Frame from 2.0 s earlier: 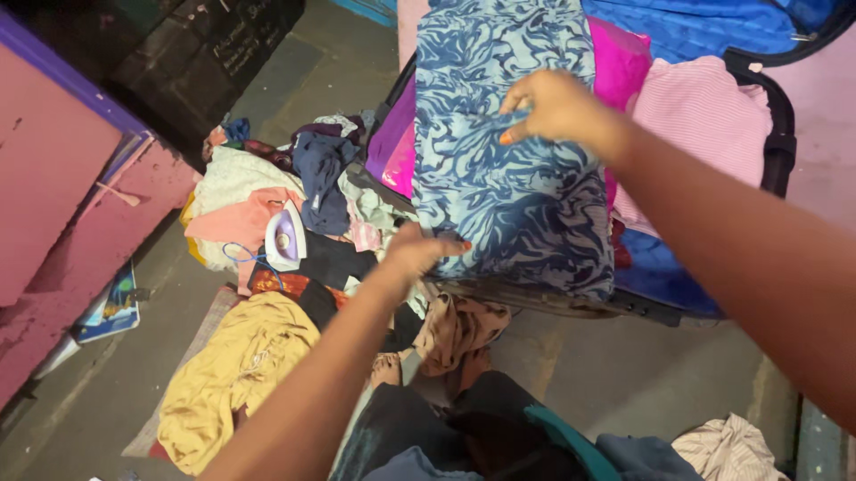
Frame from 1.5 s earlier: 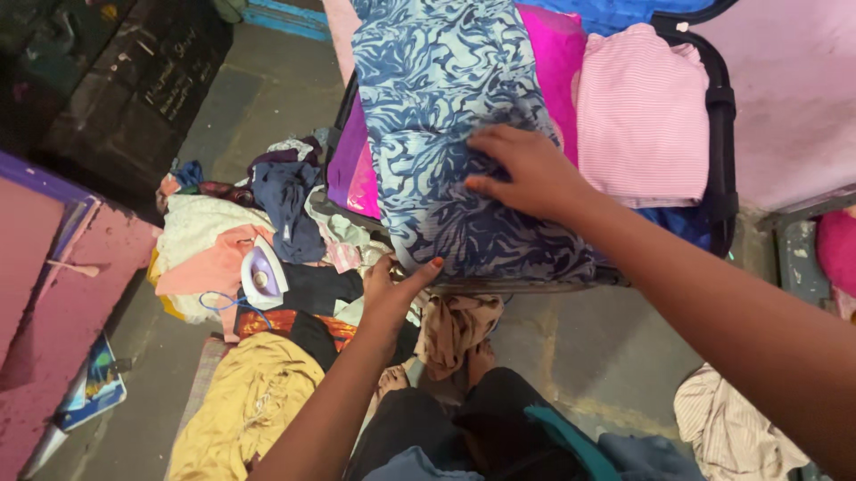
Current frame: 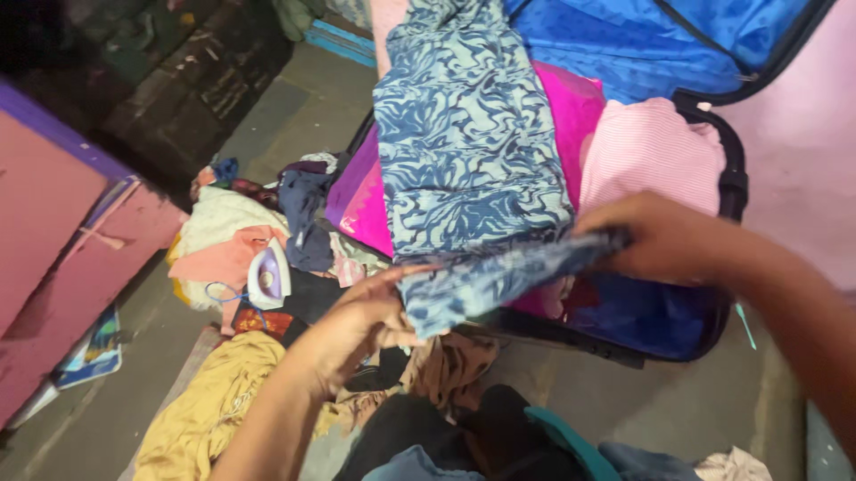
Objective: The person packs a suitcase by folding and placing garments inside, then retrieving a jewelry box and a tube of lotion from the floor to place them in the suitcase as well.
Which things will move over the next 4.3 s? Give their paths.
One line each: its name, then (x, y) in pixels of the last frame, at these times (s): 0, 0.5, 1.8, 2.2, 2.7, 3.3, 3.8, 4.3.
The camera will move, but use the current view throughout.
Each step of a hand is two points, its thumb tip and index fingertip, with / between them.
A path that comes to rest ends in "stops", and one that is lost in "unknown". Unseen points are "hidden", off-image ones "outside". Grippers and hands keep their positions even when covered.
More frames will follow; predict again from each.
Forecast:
blue swirl-patterned garment: (468, 167) (466, 133) (480, 126) (535, 132) (556, 140) (550, 117) (540, 119) (539, 114)
left hand: (402, 320)/(438, 276) (388, 217)/(394, 209) (474, 201)/(448, 199) (498, 221)/(490, 221) (463, 185)/(468, 187) (445, 70)/(451, 52) (421, 31)/(408, 44) (421, 59)/(408, 64)
right hand: (595, 271)/(568, 247) (540, 143)/(528, 135) (543, 210)/(513, 176) (681, 199)/(654, 156) (744, 199)/(699, 162) (515, 129)/(518, 109) (492, 132)/(506, 97) (491, 133)/(505, 99)

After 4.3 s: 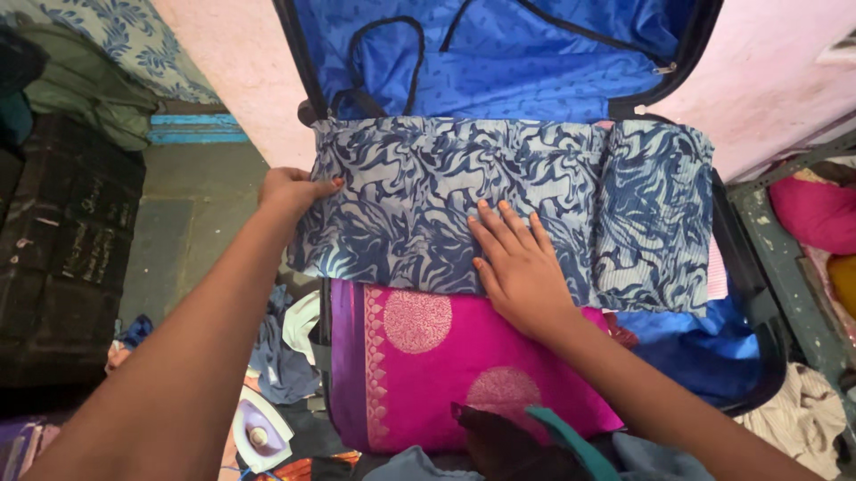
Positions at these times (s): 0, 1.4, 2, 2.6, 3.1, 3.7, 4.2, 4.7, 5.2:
blue swirl-patterned garment: (506, 203) (512, 209) (476, 202) (472, 203) (465, 209) (488, 207) (450, 209) (445, 204) (472, 198)
left hand: (340, 185)/(323, 190) (647, 281)/(615, 222) (500, 205)/(547, 200) (540, 215)/(514, 221) (558, 204)/(508, 165) (479, 191)/(498, 189) (468, 197)/(450, 193) (433, 195)/(393, 163) (455, 185)/(418, 134)
right hand: (479, 262)/(474, 217) (674, 231)/(683, 237) (559, 185)/(596, 144) (569, 158)/(540, 161) (581, 206)/(565, 217) (545, 177)/(567, 141) (479, 218)/(498, 171) (482, 199)/(513, 171) (503, 176)/(521, 155)

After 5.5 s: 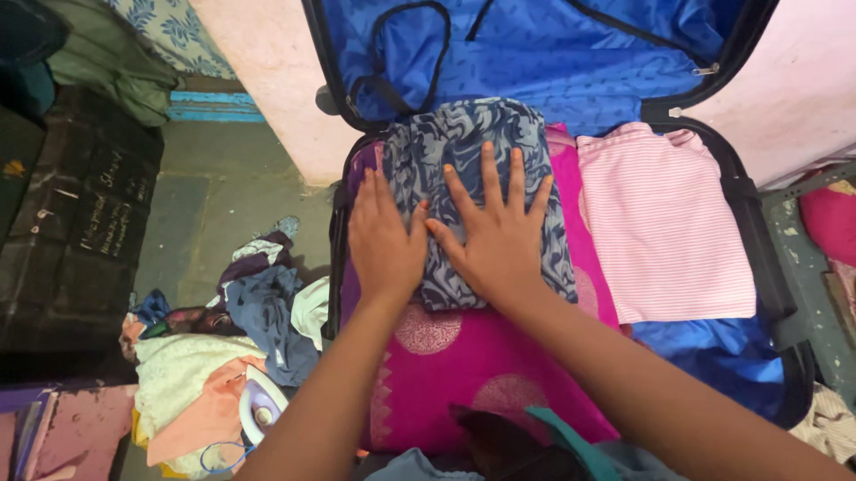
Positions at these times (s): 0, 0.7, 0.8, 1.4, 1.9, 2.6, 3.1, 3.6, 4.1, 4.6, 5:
blue swirl-patterned garment: (475, 200) (488, 205) (489, 209) (682, 286) (698, 344) (721, 328) (739, 334) (777, 277) (716, 210) (685, 205) (671, 203)
left hand: (422, 203)/(380, 170) (453, 191)/(401, 191) (454, 196)/(407, 188) (647, 254)/(650, 207) (684, 309)/(687, 271) (662, 375)/(690, 339) (679, 373)/(698, 330) (623, 180)/(687, 213) (689, 216)/(635, 162) (664, 201)/(672, 134) (644, 261)/(636, 150)
right hand: (435, 221)/(454, 162) (527, 182)/(536, 184) (513, 185)/(517, 187) (697, 308)/(692, 293) (704, 352)/(721, 368) (720, 364)/(723, 360) (742, 335)/(729, 328) (832, 276)/(798, 237) (740, 194)/(719, 176) (662, 185)/(683, 133) (637, 207)/(658, 153)

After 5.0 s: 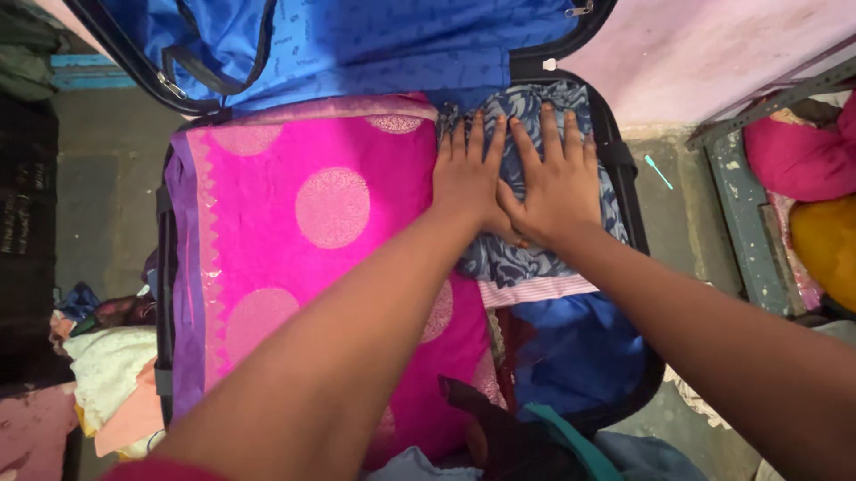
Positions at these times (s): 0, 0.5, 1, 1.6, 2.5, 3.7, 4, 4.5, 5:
left hand: (514, 242)/(499, 116) (515, 269)/(497, 124) (506, 293)/(496, 168) (503, 255)/(487, 117) (509, 258)/(452, 170) (243, 290)/(170, 257) (297, 298)/(233, 253) (353, 384)/(309, 328) (394, 454)/(302, 384)
right hand: (498, 185)/(518, 120) (511, 183)/(531, 114) (511, 217)/(536, 150) (501, 170)/(518, 101) (494, 170)/(520, 102) (320, 302)/(318, 246) (315, 355)/(319, 294) (357, 472)/(368, 408) outside/(419, 446)

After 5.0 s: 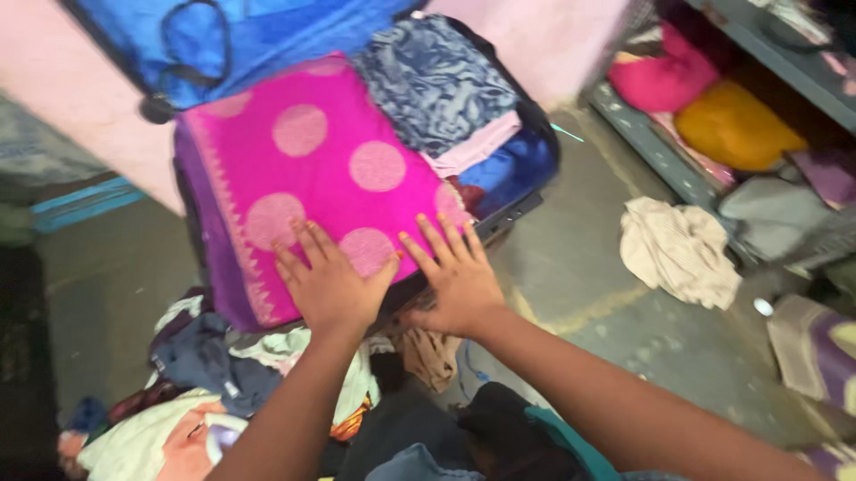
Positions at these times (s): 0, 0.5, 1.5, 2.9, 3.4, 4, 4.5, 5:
left hand: (395, 259)/(309, 224) (406, 278)/(364, 204) (497, 348)/(541, 306) outside outside outside outside outside
right hand: (406, 320)/(406, 232) (400, 308)/(403, 228) outside outside outside outside outside outside

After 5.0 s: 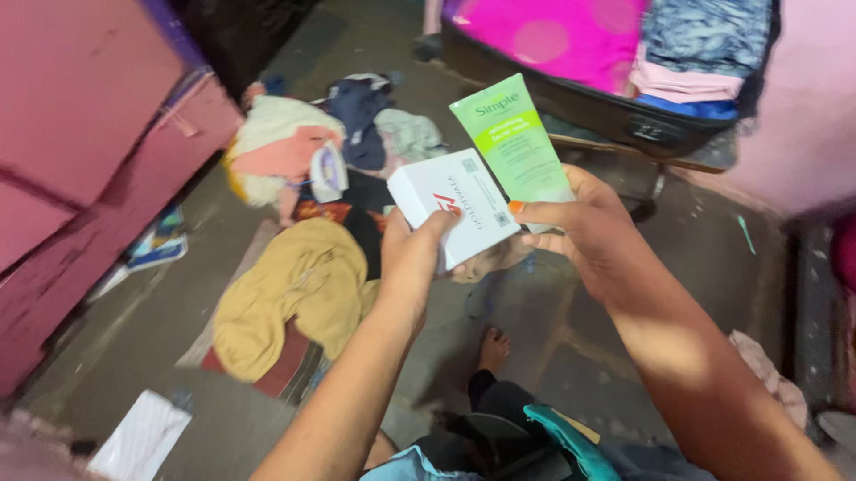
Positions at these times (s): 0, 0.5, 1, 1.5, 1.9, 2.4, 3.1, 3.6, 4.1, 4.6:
white jewelry box: (452, 207) (551, 58) outside stops
green lotion tube: (518, 150) (666, 37) outside outside (721, 62) (696, 80) (687, 96) (685, 85) stops
left hand: (449, 213)/(452, 205) (567, 37)/(550, 47) outside (654, 6)/outside (669, 78)/(702, 31) (663, 73)/(680, 58) (652, 88)/(672, 74) (631, 126)/(623, 131) (629, 126)/(629, 127) (600, 1)/outside
right hand: (524, 210)/(517, 181) (684, 49)/(664, 56) outside outside (749, 75)/(760, 68) (695, 110)/(728, 99) (695, 114)/(722, 101) (654, 136)/(647, 132) (659, 114)/(665, 118) (659, 100)/(660, 108)

